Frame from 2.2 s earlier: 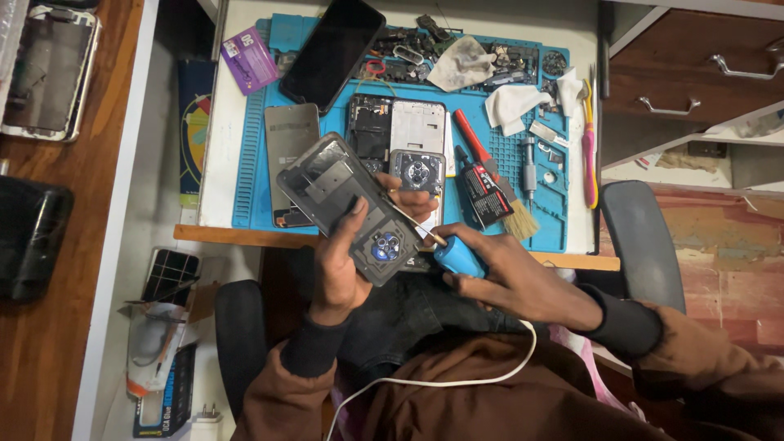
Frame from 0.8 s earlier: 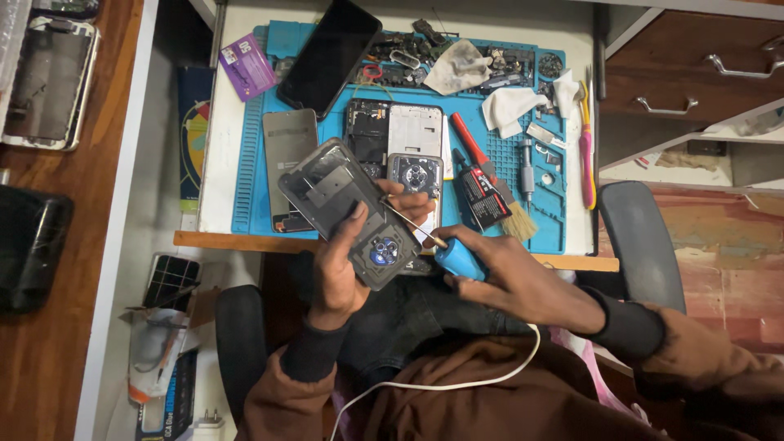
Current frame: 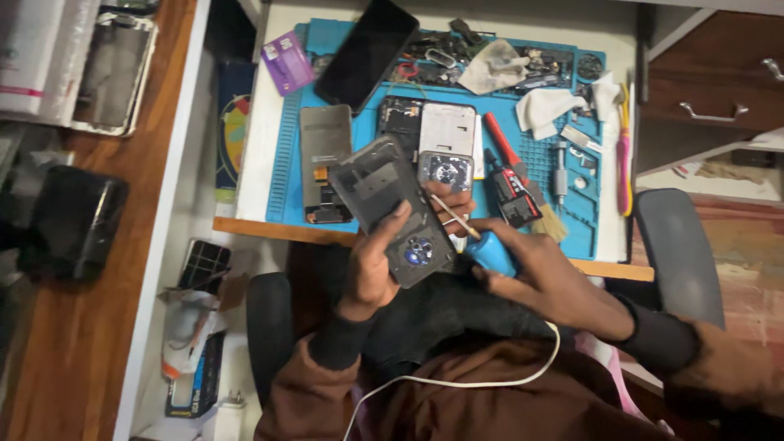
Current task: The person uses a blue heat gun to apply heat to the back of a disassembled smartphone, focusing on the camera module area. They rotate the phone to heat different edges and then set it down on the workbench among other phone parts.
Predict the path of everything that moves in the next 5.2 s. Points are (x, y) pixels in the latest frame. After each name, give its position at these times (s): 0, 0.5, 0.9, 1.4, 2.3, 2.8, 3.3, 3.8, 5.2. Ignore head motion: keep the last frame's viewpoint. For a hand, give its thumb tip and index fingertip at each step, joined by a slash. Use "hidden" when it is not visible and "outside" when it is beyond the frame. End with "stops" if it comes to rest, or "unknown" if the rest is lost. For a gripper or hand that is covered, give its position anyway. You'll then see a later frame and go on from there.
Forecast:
dark phone back cover: (390, 209) (390, 207) (410, 189) (446, 187) (425, 157) (370, 63) (602, 146) (597, 143) (468, 204)
blue corded tool with metal tip: (496, 261) (508, 255) (523, 271) (524, 268) (525, 254) (564, 229) (642, 180) (709, 149) (494, 198)
left hand: (402, 205)/(443, 186) (407, 205)/(417, 153) (435, 194)/(431, 151) (491, 203)/(511, 193) (479, 166)/(493, 153) (458, 96)/(463, 98) (597, 180)/(586, 152) (653, 187)/(619, 176) (490, 236)/(504, 225)
right hand: (483, 281)/(470, 228) (490, 268)/(474, 221) (505, 253)/(476, 233) (507, 257)/(483, 225) (508, 247)/(494, 209) (550, 213)/(541, 194) (604, 166)/(643, 142) (722, 92)/(740, 101) unknown

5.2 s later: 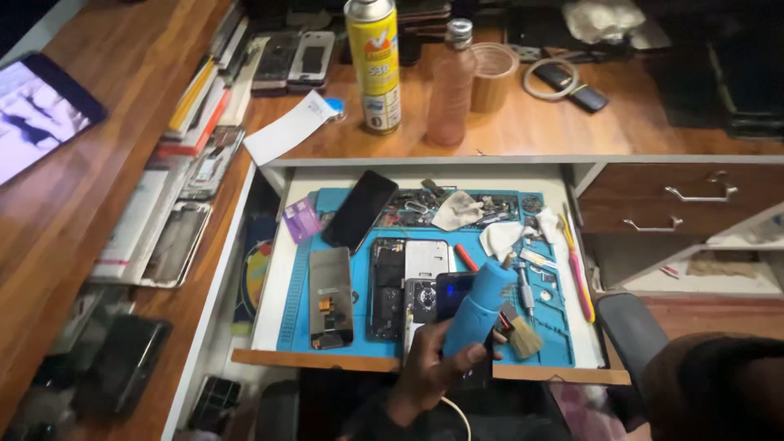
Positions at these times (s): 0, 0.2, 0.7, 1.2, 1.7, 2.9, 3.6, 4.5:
dark phone back cover: (456, 321) (441, 318) (462, 298) (416, 297) (389, 307) (400, 318) (399, 316) (389, 313)
blue corded tool with metal tip: (478, 314) (460, 315) (496, 289) (539, 324) (494, 391) (491, 378) (498, 375) (489, 381)
left hand: (478, 350)/(493, 338) (463, 349)/(482, 334) (490, 327)/(489, 306) (407, 299)/(383, 255) (375, 305)/(398, 254) (404, 315)/(417, 268) (403, 313)/(415, 270) (389, 312)/(394, 267)
right hand: (724, 327)/outside (700, 312)/outside (504, 304)/(491, 279) (529, 309)/(500, 296) (475, 385)/(459, 367) (472, 374)/(463, 366) (478, 375)/(466, 353) (467, 383)/(464, 369)

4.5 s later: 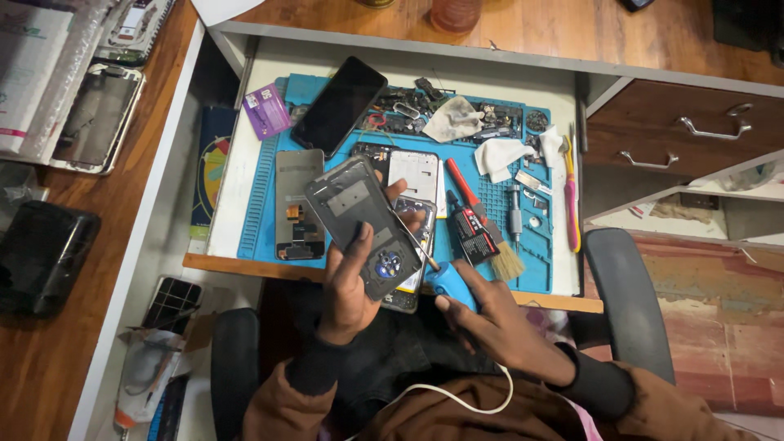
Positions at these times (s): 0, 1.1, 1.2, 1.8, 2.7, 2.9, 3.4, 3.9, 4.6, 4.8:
dark phone back cover: (365, 227) (369, 229) (373, 230) (375, 233) (386, 237) (386, 238) (391, 238) (394, 239) (400, 243) (401, 244)
left hand: (366, 226)/(374, 178) (373, 226)/(383, 178) (374, 227)/(386, 179) (381, 230)/(394, 185) (393, 237)/(410, 195) (394, 237)/(410, 195) (397, 239)/(414, 196) (402, 239)/(419, 199) (411, 242)/(430, 204) (411, 244)/(432, 207)
right hand: (439, 302)/(436, 288) (440, 301)/(433, 289) (439, 301)/(433, 288) (441, 298)/(437, 287) (445, 294)/(440, 282) (446, 294)/(441, 279) (448, 290)/(439, 270) (450, 289)/(444, 275) stops

